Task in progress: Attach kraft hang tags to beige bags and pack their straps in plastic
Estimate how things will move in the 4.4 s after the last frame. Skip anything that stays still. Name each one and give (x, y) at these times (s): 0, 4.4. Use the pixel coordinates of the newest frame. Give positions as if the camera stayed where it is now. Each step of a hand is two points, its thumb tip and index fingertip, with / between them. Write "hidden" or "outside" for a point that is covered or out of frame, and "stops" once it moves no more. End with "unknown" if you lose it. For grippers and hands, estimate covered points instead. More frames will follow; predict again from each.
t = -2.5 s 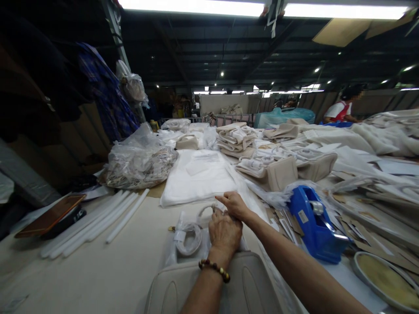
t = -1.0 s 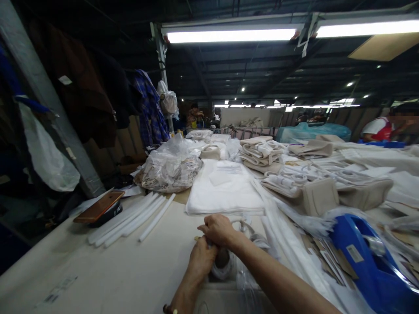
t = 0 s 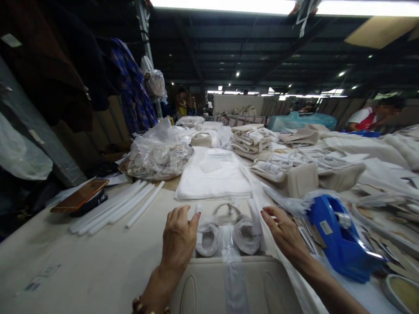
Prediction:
left hand: (197, 215)/(193, 210) (298, 235)/(289, 221)
right hand: (261, 213)/(259, 211) (407, 221)/(394, 229)

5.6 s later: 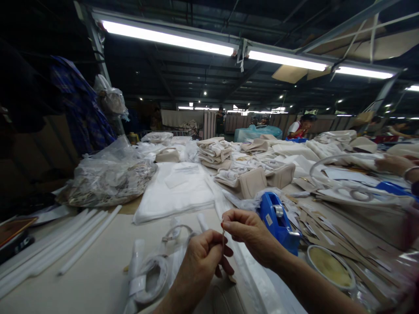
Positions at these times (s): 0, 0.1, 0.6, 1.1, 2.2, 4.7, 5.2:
kraft hang tag with string: (230, 277) (231, 278) (230, 275) (228, 265) hidden hidden (188, 231)
left hand: (226, 246)/(228, 249) (227, 247)/(228, 249) (228, 243)/(227, 249) (227, 234)/(222, 243) (219, 266)/(226, 271) unknown
right hand: (222, 225)/(228, 229) (223, 225)/(228, 229) (223, 228)/(228, 230) (220, 233)/(221, 235) (221, 253)/(222, 257) (187, 212)/(181, 211) (190, 226)/(184, 227)

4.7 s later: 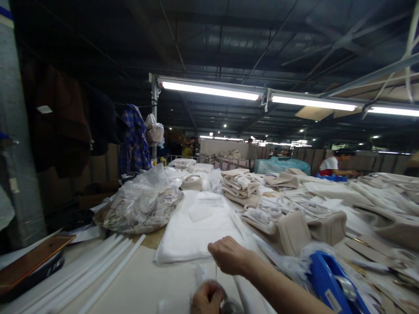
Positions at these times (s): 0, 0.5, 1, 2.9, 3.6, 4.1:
kraft hang tag with string: hidden (224, 297) (218, 298) (207, 300) (209, 299) outside
right hand: (221, 264)/(212, 260) (228, 290)/(219, 290) (228, 302)/(215, 295) (216, 307)/(209, 313) (228, 292)/(224, 301) (223, 290)/(212, 283)

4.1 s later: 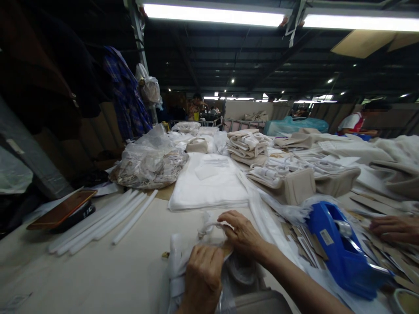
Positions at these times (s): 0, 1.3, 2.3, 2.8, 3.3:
beige bag with plastic-wrapped straps: (228, 290) (228, 290) (225, 286) (218, 291) outside
kraft hang tag with string: (227, 249) (229, 205) (240, 210) hidden hidden
white foam tube: (136, 216) (136, 216) (136, 216) (136, 216) (142, 195)
left hand: (217, 255)/(222, 266) (207, 224)/(215, 215) (216, 232)/(223, 227) (197, 210)/(199, 198) (140, 217)/(134, 219)
right hand: (227, 229)/(218, 224) (224, 215)/(224, 219) (230, 211)/(232, 218) (240, 212)/(239, 223) (270, 239)/(264, 241)

